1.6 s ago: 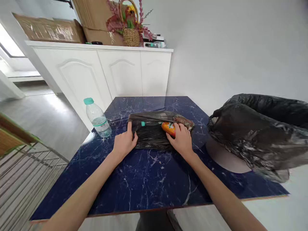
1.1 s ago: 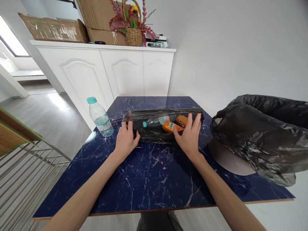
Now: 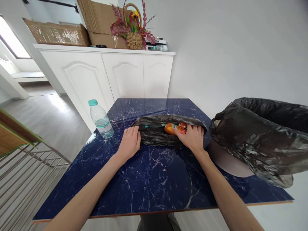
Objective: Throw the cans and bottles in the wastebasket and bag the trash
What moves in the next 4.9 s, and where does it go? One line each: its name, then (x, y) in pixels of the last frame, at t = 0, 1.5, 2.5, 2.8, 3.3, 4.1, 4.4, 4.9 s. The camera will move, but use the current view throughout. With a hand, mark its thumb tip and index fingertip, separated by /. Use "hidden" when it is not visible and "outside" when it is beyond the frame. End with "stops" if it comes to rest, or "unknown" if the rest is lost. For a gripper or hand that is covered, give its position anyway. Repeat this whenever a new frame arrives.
black plastic bag: (161, 132) (158, 129) (161, 132) (159, 132) (154, 133) (154, 134) (153, 134) (151, 134)
clear water bottle with teal cap: (157, 126) (157, 126) (166, 120) (185, 114) (98, 154) (91, 139) (95, 137) (95, 137)
orange soda can: (183, 126) (183, 126) (183, 126) (183, 126) (183, 126) (183, 126) (183, 126) (179, 135)
left hand: (140, 133)/(143, 130) (146, 142)/(151, 133) (149, 123)/(146, 117) (150, 106)/(143, 101) (63, 115)/(63, 112) (78, 113)/(73, 113) (84, 126)/(57, 113) (118, 153)/(125, 148)
right hand: (174, 129)/(186, 125) (174, 127)/(173, 122) (179, 124)/(179, 117) (179, 125)/(178, 121) (178, 127)/(176, 123) (176, 128)/(174, 124) (174, 129)/(173, 125) (168, 135)/(171, 127)

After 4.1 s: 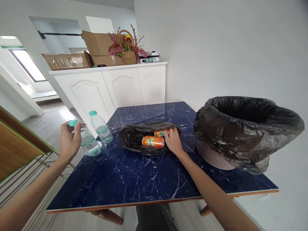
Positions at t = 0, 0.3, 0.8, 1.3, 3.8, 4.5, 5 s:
orange soda can: (161, 134) (161, 134) (159, 135) (160, 130) hidden (81, 155) (81, 155)
orange soda can: (153, 142) (153, 142) (153, 142) (153, 142) (146, 143) (149, 142) (149, 151)
left hand: (82, 123)/(78, 124) (86, 134)/(66, 125) (111, 153)/(116, 148) (146, 151)/(147, 145) unknown
right hand: (166, 130)/(165, 127) (164, 131)/(164, 128) (159, 137)/(162, 130) (161, 130)/(161, 130) (149, 150)/(150, 137) (157, 132)/(151, 136) (154, 137)/(147, 141)

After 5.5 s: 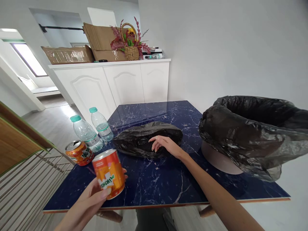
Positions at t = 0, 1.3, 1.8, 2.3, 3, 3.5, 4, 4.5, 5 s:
black plastic bag: (146, 139) (146, 139) (146, 139) (145, 140) (150, 138) (154, 150) (159, 165) (149, 178) (147, 174)
orange soda can: (109, 174) hidden (63, 174) stops
right hand: (156, 137)/(149, 142) (153, 141)/(149, 145) (152, 142)/(148, 145) (155, 137)/(155, 140) (152, 146)/(149, 140) unknown

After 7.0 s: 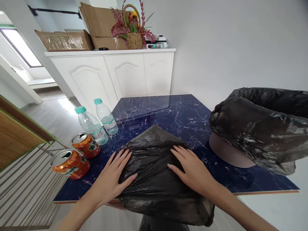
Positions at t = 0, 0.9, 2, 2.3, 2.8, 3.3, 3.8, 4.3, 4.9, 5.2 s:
black plastic bag: (156, 176) (156, 178) (160, 161) (158, 158) (160, 158) (165, 155) (161, 153) (155, 152) (152, 161) (155, 170)
left hand: (134, 176)/(133, 153) (133, 177)/(133, 153) (134, 163)/(133, 145) (134, 158)/(133, 141) (132, 178)/(137, 155) (127, 165)/(125, 165) (136, 174)/(144, 156) (132, 181)/(136, 160) (111, 202)/(126, 190) (113, 210)/(134, 202)
right hand: (170, 162)/(170, 148) (147, 196)/(138, 174) (164, 144)/(166, 134) (173, 174)/(165, 147) (209, 196)/(181, 182) (200, 162)/(206, 140) (155, 151)/(150, 134) (164, 136)/(160, 130) (166, 151)/(159, 140) (153, 229)/(142, 172)

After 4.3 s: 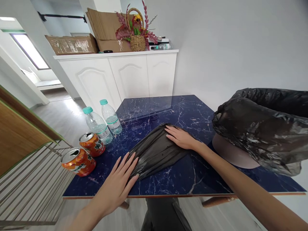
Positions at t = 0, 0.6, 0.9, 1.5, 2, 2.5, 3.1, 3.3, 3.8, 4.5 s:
black plastic bag: (159, 151) (155, 159) (160, 167) (167, 162) (168, 158) (167, 156) (171, 157) (172, 154) (166, 151) (167, 152)
left hand: (136, 179)/(140, 159) (116, 197)/(131, 187) (120, 203)/(140, 196) (170, 169)/(174, 151) (163, 169)/(167, 151) (150, 183)/(156, 162) (151, 154)/(151, 160) (153, 147)/(154, 149) (150, 144)/(153, 138) (158, 166)/(166, 151)
right hand: (167, 136)/(163, 130) (169, 150)/(163, 140) (158, 223)/(146, 169) (173, 148)/(174, 131) (168, 157)/(167, 143) (183, 183)/(172, 171) (192, 165)/(186, 146) (169, 169)/(163, 149) (166, 158)/(163, 145) (166, 158)/(163, 146)

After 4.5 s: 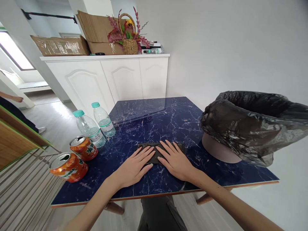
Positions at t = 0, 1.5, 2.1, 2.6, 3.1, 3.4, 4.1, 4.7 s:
black plastic bag: (160, 153) (188, 107) (187, 125) (188, 121) (189, 120) (190, 120) (193, 123) (192, 123)
left hand: (151, 167)/(159, 152) (143, 159)/(145, 148) stops
right hand: (159, 159)/(156, 147) (187, 119)/(184, 111) (177, 139)/(176, 133) (181, 132)/(187, 128) (176, 125)/(180, 120) (172, 120)/(174, 115) (180, 125)/(182, 119) (178, 157)/(176, 145)

